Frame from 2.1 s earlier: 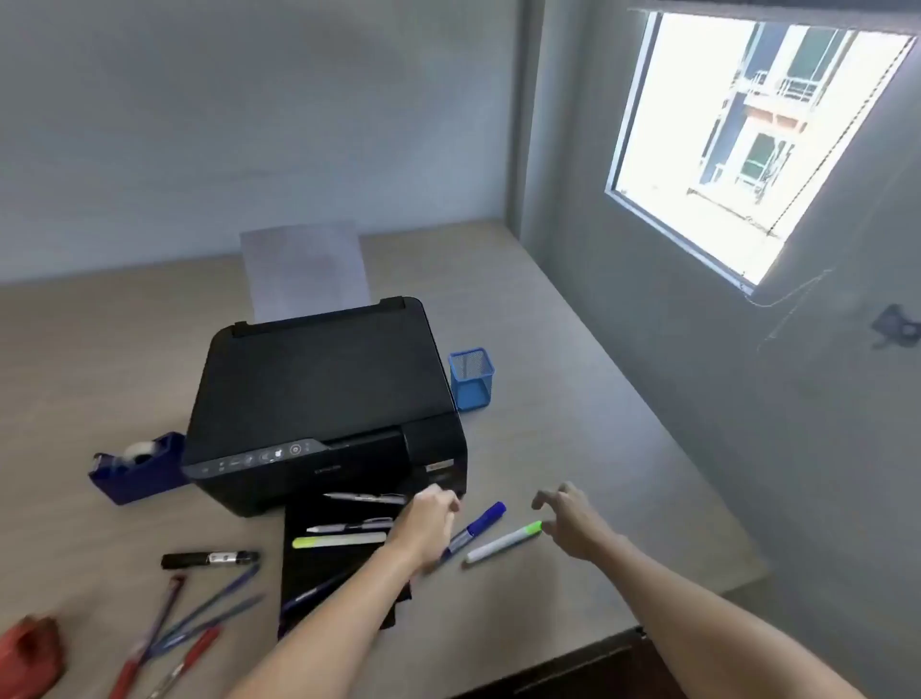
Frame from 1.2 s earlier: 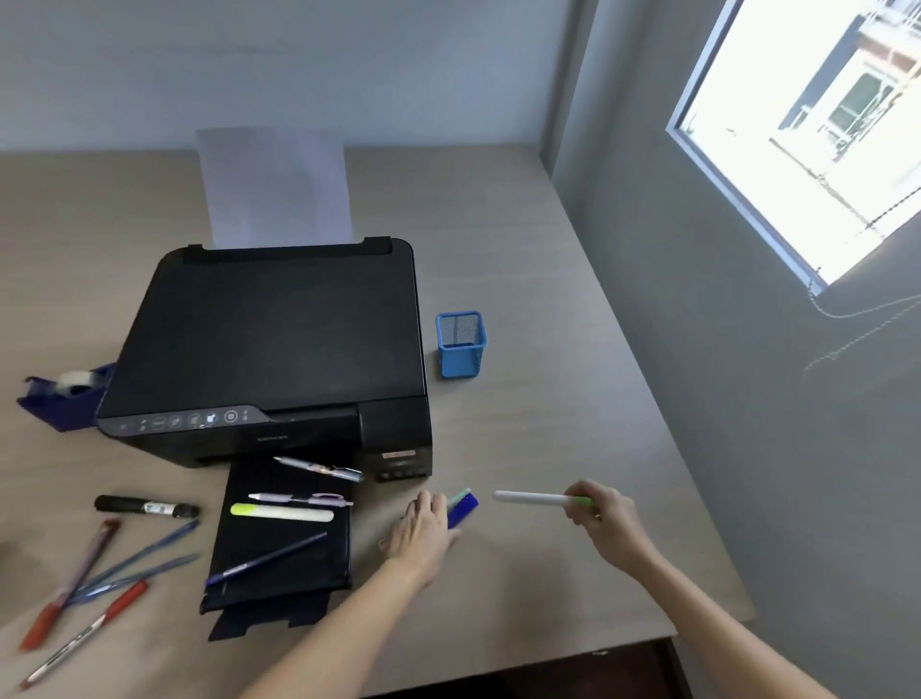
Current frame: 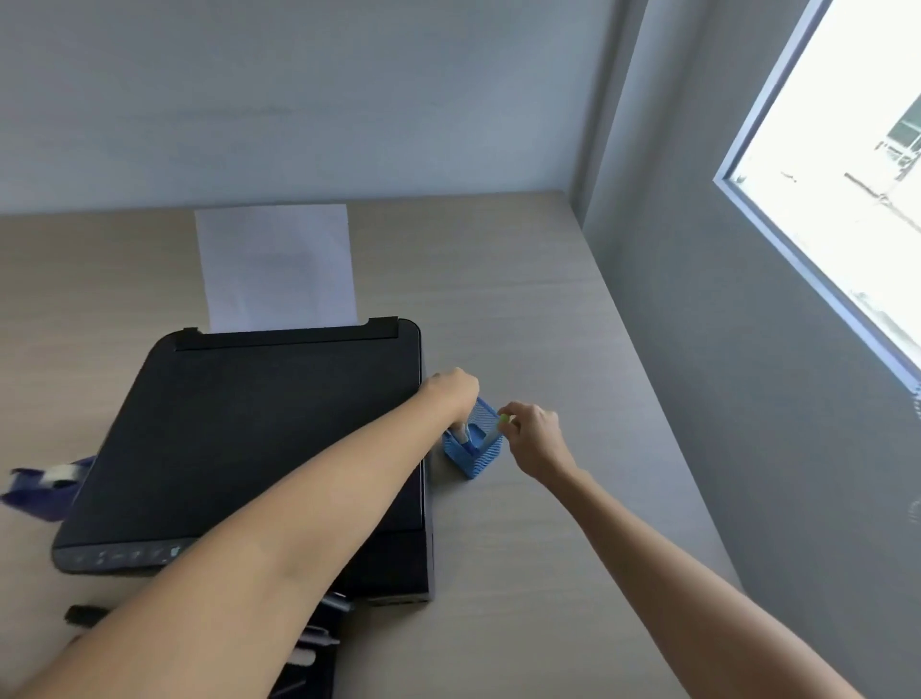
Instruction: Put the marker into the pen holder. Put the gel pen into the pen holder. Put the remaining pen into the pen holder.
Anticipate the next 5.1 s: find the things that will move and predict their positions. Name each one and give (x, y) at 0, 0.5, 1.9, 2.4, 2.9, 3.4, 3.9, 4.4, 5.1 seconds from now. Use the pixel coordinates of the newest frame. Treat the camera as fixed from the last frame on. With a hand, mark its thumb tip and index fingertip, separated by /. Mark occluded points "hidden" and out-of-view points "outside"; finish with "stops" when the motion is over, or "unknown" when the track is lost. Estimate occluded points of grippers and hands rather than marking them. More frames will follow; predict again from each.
blue-capped marker and green pen: (463, 432) (410, 481) hidden hidden hidden hidden hidden hidden hidden
yellow-capped white highlighter and blue pen: (299, 657) (299, 657) outside (300, 469) (455, 428) hidden hidden hidden hidden
pair of white and silver gel pens: (322, 625) (322, 625) (262, 638) (433, 486) (484, 439) (471, 434) hidden hidden hidden
left hand: (467, 440)/(455, 412) (247, 598)/(245, 605) outside (253, 500)/(263, 520) (433, 411)/(432, 404) (439, 402)/(441, 403) (154, 442)/(181, 426) outside outside
right hand: (507, 423)/(500, 419) (403, 538)/(397, 527) (279, 650)/(300, 626) (458, 517)/(464, 544) (506, 445)/(513, 462) (497, 424)/(510, 430) (279, 409)/(281, 409) (6, 650)/(23, 639) (134, 639)/(124, 602)

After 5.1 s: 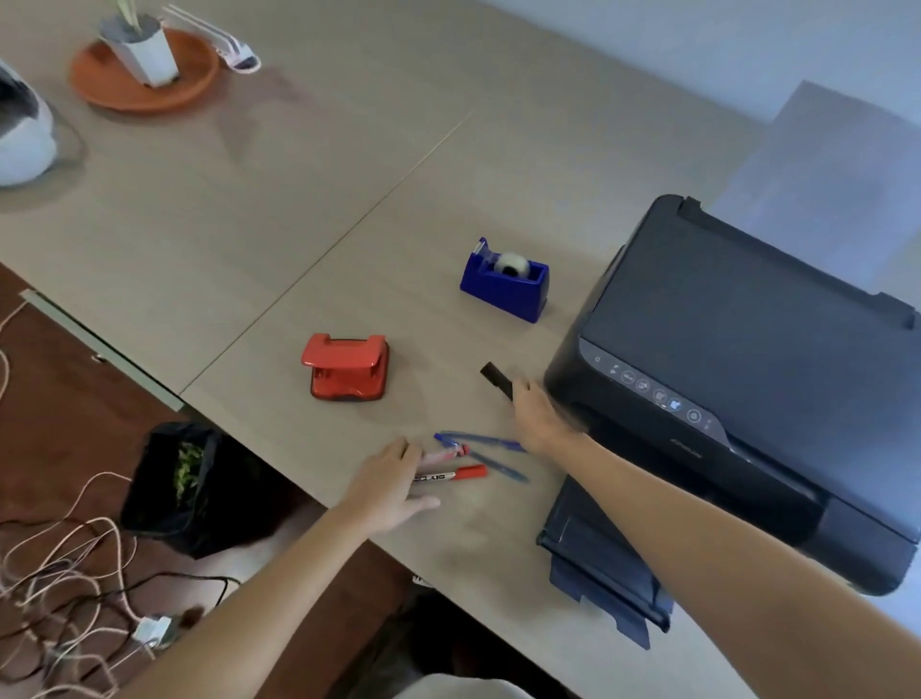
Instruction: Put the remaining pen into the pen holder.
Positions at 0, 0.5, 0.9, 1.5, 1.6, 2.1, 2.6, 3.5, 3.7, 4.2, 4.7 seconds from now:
pair of red markers: (435, 467) (393, 447) (361, 435) (736, 336) (860, 356) outside (896, 432) outside (918, 465) outside outside
black marker and blue pens: (507, 386) (490, 419) (478, 452) outside outside outside outside outside outside stops
blue mesh pen holder: (910, 482) (910, 482) (910, 482) (910, 482) (910, 482) (910, 482) (910, 482) (910, 482) (910, 482) outside outside
left hand: (436, 493)/(417, 460) (387, 462)/(378, 468) (368, 452)/(382, 444) (775, 369)/(793, 338) (916, 397)/(916, 363) outside outside/(905, 438) outside outside/(909, 440) outside/(876, 405) outside
right hand: (518, 424)/(513, 390) (507, 431)/(503, 418) (506, 460)/(501, 443) outside outside outside outside outside outside outside outside

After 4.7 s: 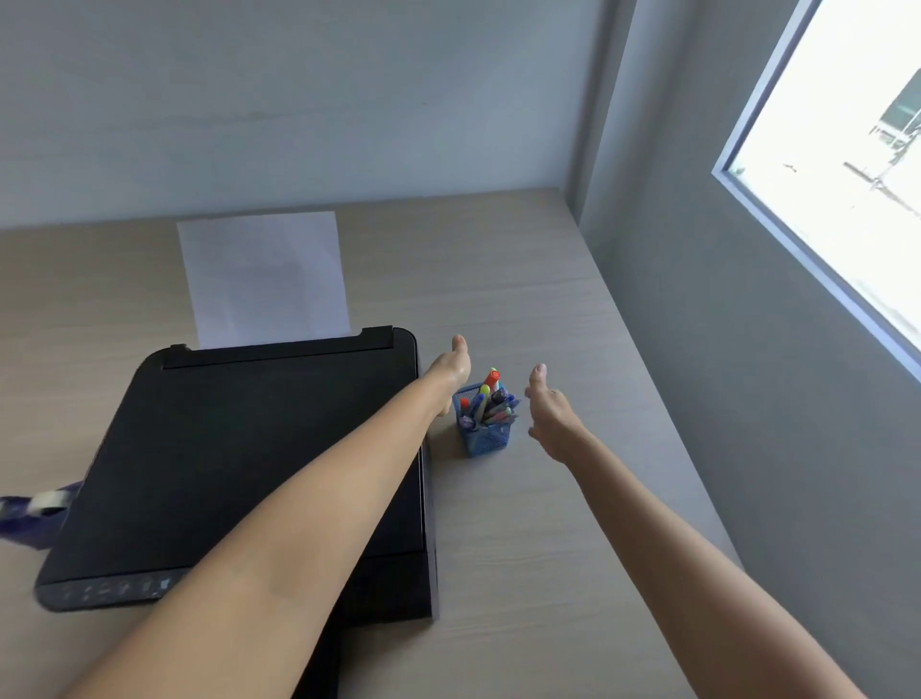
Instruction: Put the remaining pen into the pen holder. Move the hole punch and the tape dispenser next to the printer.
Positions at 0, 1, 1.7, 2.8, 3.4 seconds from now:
red hole punch: outside outside outside (519, 626) (494, 492)
blue tape dispenser: (35, 516) (35, 516) (31, 533) (626, 388) (576, 446)
left hand: (456, 335)/(445, 362) outside outside (550, 641)/(532, 578) (502, 515)/(488, 472)
right hand: (538, 365)/(517, 396) outside (8, 550)/(43, 515) (643, 409)/(683, 395) (581, 461)/(605, 457)

